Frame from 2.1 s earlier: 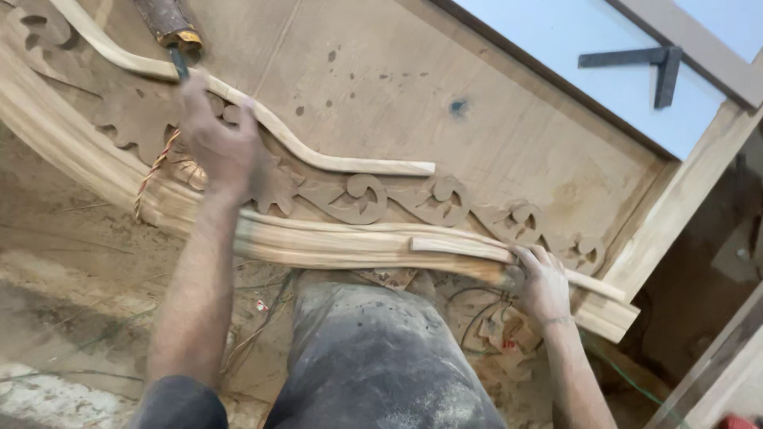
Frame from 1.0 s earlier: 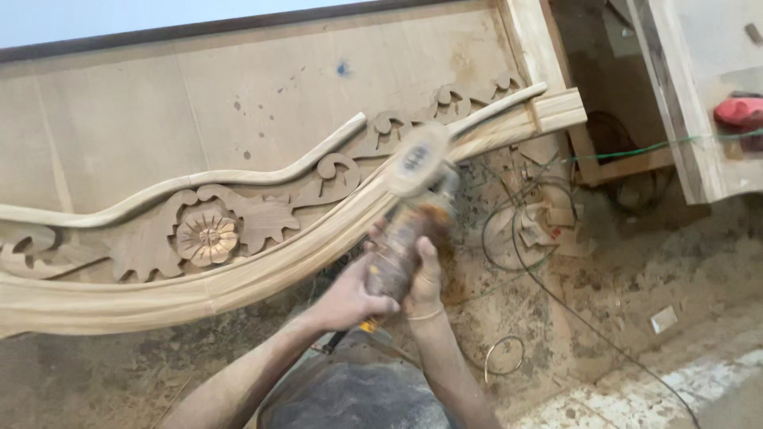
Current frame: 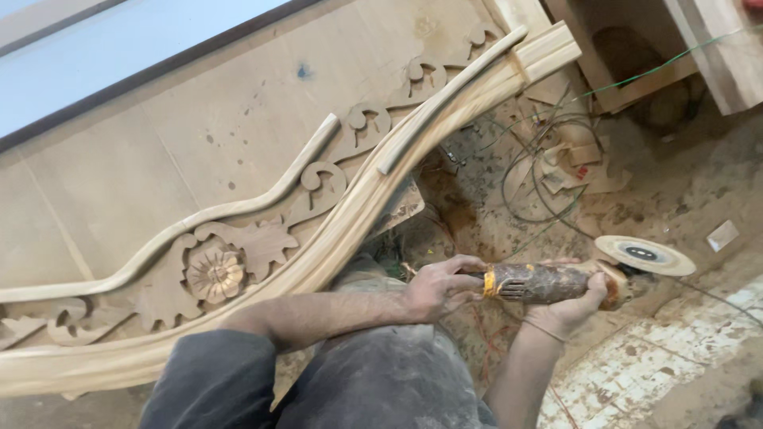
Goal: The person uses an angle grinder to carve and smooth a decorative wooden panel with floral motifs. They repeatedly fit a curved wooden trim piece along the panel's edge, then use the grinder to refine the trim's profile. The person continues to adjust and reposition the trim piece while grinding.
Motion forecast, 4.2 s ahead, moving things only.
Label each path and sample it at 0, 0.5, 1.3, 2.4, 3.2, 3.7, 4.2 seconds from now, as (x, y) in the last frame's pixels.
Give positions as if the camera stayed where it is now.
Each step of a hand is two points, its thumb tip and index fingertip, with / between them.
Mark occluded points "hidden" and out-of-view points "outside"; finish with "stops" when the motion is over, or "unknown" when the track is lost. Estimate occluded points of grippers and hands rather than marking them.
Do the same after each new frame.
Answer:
angle grinder with sanding disc: (565, 282) (559, 282) (559, 315) (468, 232) (462, 229) (460, 227) (455, 230)
short curved wooden trim strip: (446, 94) (446, 94) (450, 101) (416, 95) stops
left hand: (476, 304)/(480, 289) (473, 283)/(484, 268) (423, 170)/(438, 173) (452, 153)/(456, 138) stops
right hand: (600, 280)/(584, 264) (598, 293)/(591, 278) (594, 309)/(587, 293) (465, 225)/(467, 217) (461, 222)/(463, 213) (457, 222)/(461, 214) (451, 224)/(456, 217)

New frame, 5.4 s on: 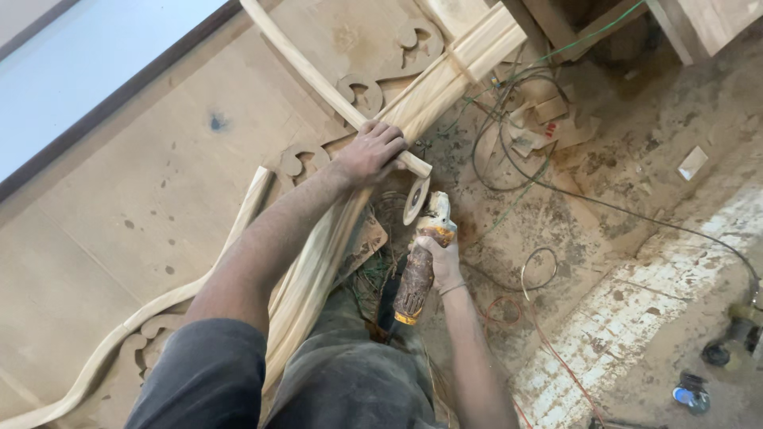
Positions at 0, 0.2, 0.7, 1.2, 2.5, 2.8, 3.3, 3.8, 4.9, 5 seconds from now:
angle grinder with sanding disc: (423, 255) (449, 269) (520, 327) (533, 315) (468, 234) stops
short curved wooden trim strip: (330, 95) (332, 108) (336, 100) (330, 144) (322, 139) stops
left hand: (409, 165)/(410, 145) (403, 181)/(405, 162) (341, 54)/(323, 26) (389, 157)/(394, 133) (409, 158)/(408, 138) stops
right hand: (420, 238)/(426, 226) (455, 250)/(449, 243) (540, 307)/(528, 294) (553, 299)/(537, 283) (464, 222)/(461, 212) stops

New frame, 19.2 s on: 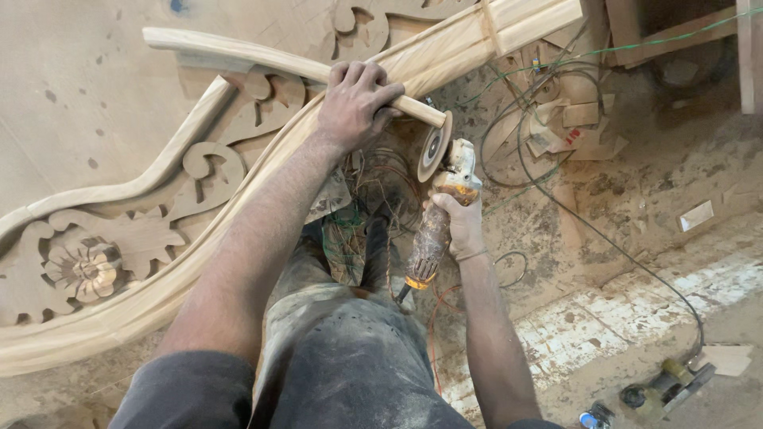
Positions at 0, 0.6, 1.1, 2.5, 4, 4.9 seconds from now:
angle grinder with sanding disc: (440, 212) (440, 212) (438, 222) (442, 154) outside outside
short curved wooden trim strip: (299, 66) (300, 65) (298, 65) (299, 63) (322, 51) outside
left hand: (397, 113)/(399, 91) (394, 113)/(400, 91) (396, 111)/(402, 89) (403, 264)/(422, 240) outside (198, 104)/(157, 84)
right hand: (436, 199)/(440, 186) (438, 198)/(442, 185) (434, 208)/(439, 194) (448, 88)/(422, 85) (360, 80)/(383, 67) outside

